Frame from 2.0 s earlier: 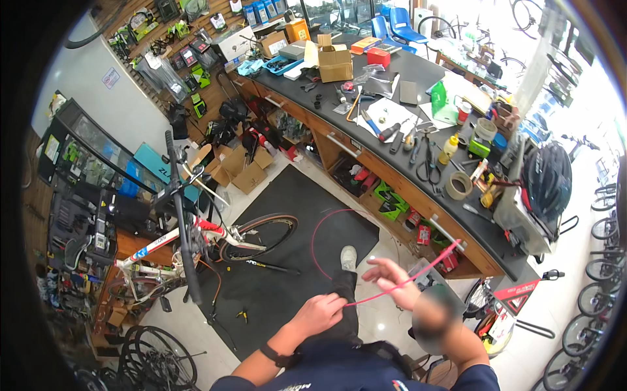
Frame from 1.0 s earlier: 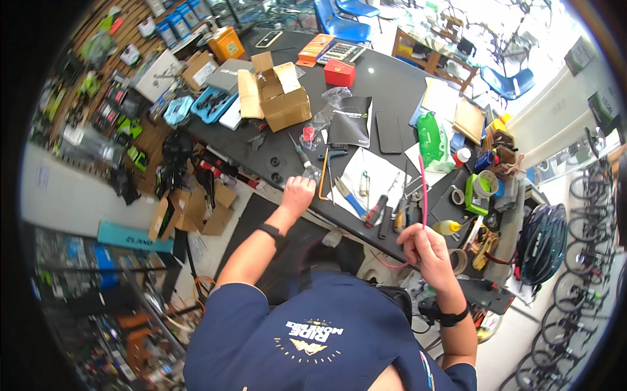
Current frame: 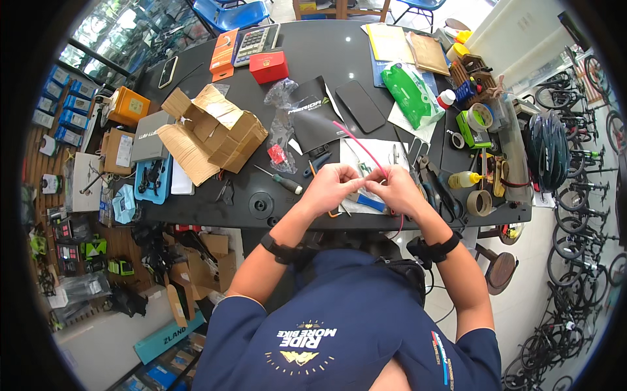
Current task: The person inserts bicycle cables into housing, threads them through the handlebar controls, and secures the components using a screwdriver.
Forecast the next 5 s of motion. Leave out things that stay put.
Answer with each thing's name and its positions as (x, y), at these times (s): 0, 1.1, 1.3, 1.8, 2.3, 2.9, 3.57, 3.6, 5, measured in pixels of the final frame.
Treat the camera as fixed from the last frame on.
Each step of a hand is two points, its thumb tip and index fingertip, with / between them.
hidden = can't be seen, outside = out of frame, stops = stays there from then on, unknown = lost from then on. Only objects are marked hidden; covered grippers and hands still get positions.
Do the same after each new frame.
short pink cable housing: (380, 168) (393, 153) (391, 159) (385, 164) (380, 166) (382, 153) (402, 158) (405, 161) outside
small clear bag of end caps: (361, 182) (357, 167) (357, 168) (361, 170) (356, 171) (346, 167) (338, 180) (338, 180) hidden
left hand: (362, 182)/(359, 184) (353, 168)/(357, 156) (359, 176)/(361, 159) (360, 177)/(359, 161) (362, 180)/(359, 168) (352, 174)/(349, 164) (375, 191)/(365, 172) (391, 194)/(383, 175) outside
right hand: (367, 185)/(368, 183) (378, 170)/(371, 170) (376, 167)/(366, 165) (367, 178)/(363, 174) (362, 179)/(362, 176) (373, 164)/(379, 163) (395, 179)/(392, 183) (396, 184)/(392, 187) outside

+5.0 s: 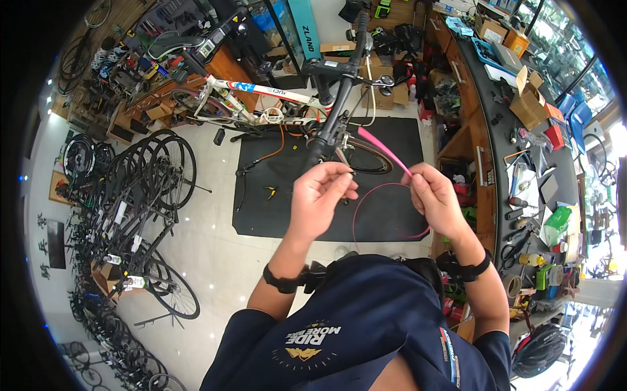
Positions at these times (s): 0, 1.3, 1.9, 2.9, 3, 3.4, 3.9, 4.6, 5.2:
short pink cable housing: (404, 170) (359, 186) (365, 218) (374, 211) (372, 211) (373, 200) (379, 223) (381, 206) (470, 169)
small black housing end cap: (352, 174) (301, 185) hidden (348, 203) (348, 204) (344, 199) hidden hidden hidden
left hand: (347, 176)/(351, 169) (295, 190)/(296, 182) (330, 223)/(330, 219) (339, 201)/(344, 196) (338, 202)/(343, 196) (336, 202)/(347, 189) (356, 205)/(369, 199) (375, 199)/(377, 198) (392, 169)/(396, 168)
right hand: (413, 176)/(403, 182) (375, 187)/(378, 189) (375, 221)/(376, 219) (388, 220)/(387, 211) (384, 220)/(383, 211) (380, 204)/(374, 196) (393, 195)/(386, 199) (380, 210)/(377, 207) (466, 172)/(462, 175)

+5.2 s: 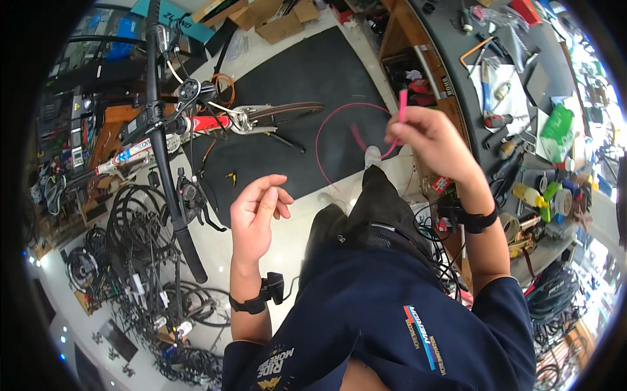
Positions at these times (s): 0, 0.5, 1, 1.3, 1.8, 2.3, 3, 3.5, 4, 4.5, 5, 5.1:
short pink cable housing: (402, 117) (416, 109) (411, 140) (394, 162) (366, 169) (363, 167) (341, 213) (481, 217) (598, 99) (516, 60) (504, 73) (504, 73)
left hand: (275, 189)/(284, 177) (288, 225)/(296, 217) (271, 241)/(279, 238) (259, 253)/(264, 254) (285, 243)/(272, 235) (284, 235)/(274, 227) (336, 216)/(342, 221) (338, 183)/(345, 183) (406, 90)/(413, 86) (489, 66)/(490, 69) (499, 59)/(504, 59) (491, 62)/(495, 60)
right hand: (395, 128)/(391, 132) (407, 105)/(404, 108) (393, 149)/(393, 154) (378, 172)/(382, 174) (362, 174)/(368, 171) (362, 171)/(365, 170) (337, 235)/(344, 225) unknown

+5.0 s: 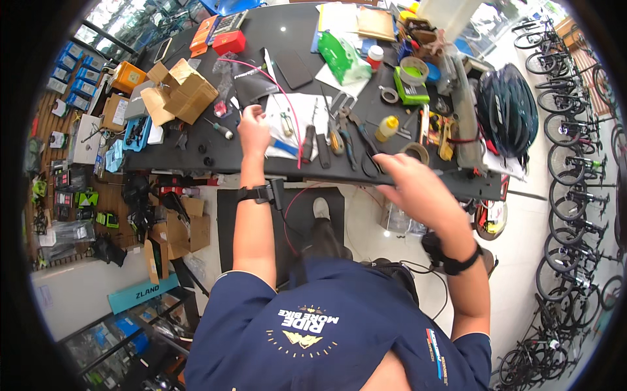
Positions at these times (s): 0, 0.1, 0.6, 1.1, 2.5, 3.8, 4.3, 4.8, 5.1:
thin steel inner cable: (366, 266) (366, 266) (366, 266) (366, 266) (386, 331) (389, 358) outside outside outside
left hand: (259, 115)/(260, 108) (258, 130)/(258, 123) (322, 314)/(319, 309) (357, 353)/(354, 350) (366, 374)/(364, 373) outside outside outside outside
right hand: (384, 189)/(382, 160) (434, 217)/(436, 184) (481, 294)/(482, 277) (434, 294)/(435, 288) (399, 321)/(399, 318) (411, 301)/(412, 299) (382, 317)/(381, 313) outside outside

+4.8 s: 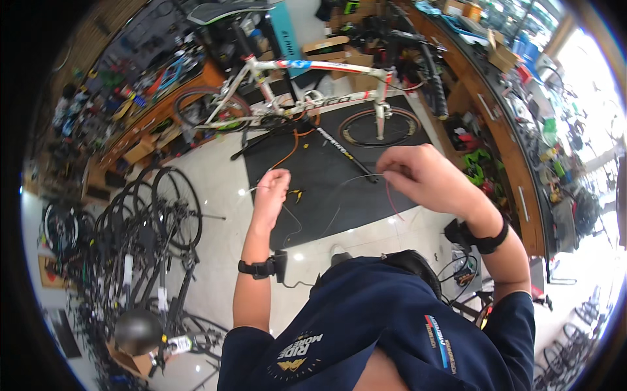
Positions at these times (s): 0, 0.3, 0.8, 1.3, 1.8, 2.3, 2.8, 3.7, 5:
thin steel inner cable: (355, 179) (350, 179) (357, 178) (311, 265) (309, 266) (308, 267) (298, 256) (305, 165) (302, 144)
left hand: (286, 175)/(290, 173) (301, 174)/(319, 175) (297, 156)/(307, 149) (228, 297)/(233, 291) (331, 251)/(322, 232) (306, 280)/(308, 282) (297, 275)/(299, 275) (305, 187)/(303, 177) (266, 196)/(267, 193)
right hand: (392, 176)/(387, 170) (393, 172)/(387, 167) (409, 172)/(406, 172) (431, 187)/(437, 187) (339, 239)/(338, 239) (362, 242)/(367, 242) (354, 236)/(355, 235) (297, 146)/(292, 152) (390, 207)/(389, 208)

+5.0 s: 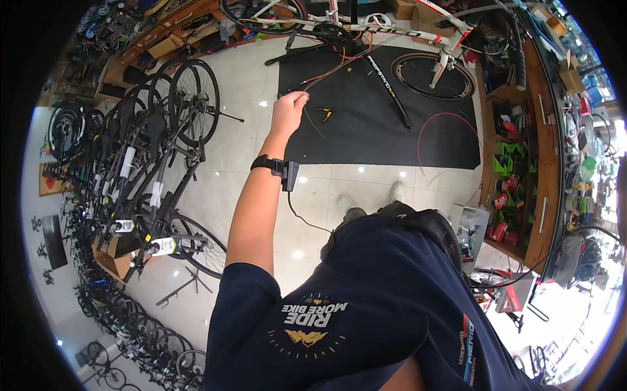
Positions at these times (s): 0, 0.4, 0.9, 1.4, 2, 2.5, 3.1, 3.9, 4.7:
thin steel inner cable: (362, 55) (401, 62) (406, 44) (401, 35) (327, 64) (336, 61) (251, 162) (449, 130) (556, 109)
left hand: (305, 96)/(305, 94) (280, 97)/(284, 99) (277, 95)/(285, 101) (276, 99)/(274, 93) (264, 125)/(265, 125) (234, 114)/(241, 121) (197, 112)/(217, 111) (270, 116)/(273, 119) (545, 134)/(541, 139)
right hand: (459, 140)/(453, 144) (417, 148)/(411, 149) (416, 147)/(409, 146) (422, 143)/(414, 140) (535, 140)/(527, 132) (588, 142)/(580, 130) (363, 149)/(368, 117) (523, 149)/(522, 149) (565, 108)/(563, 105)

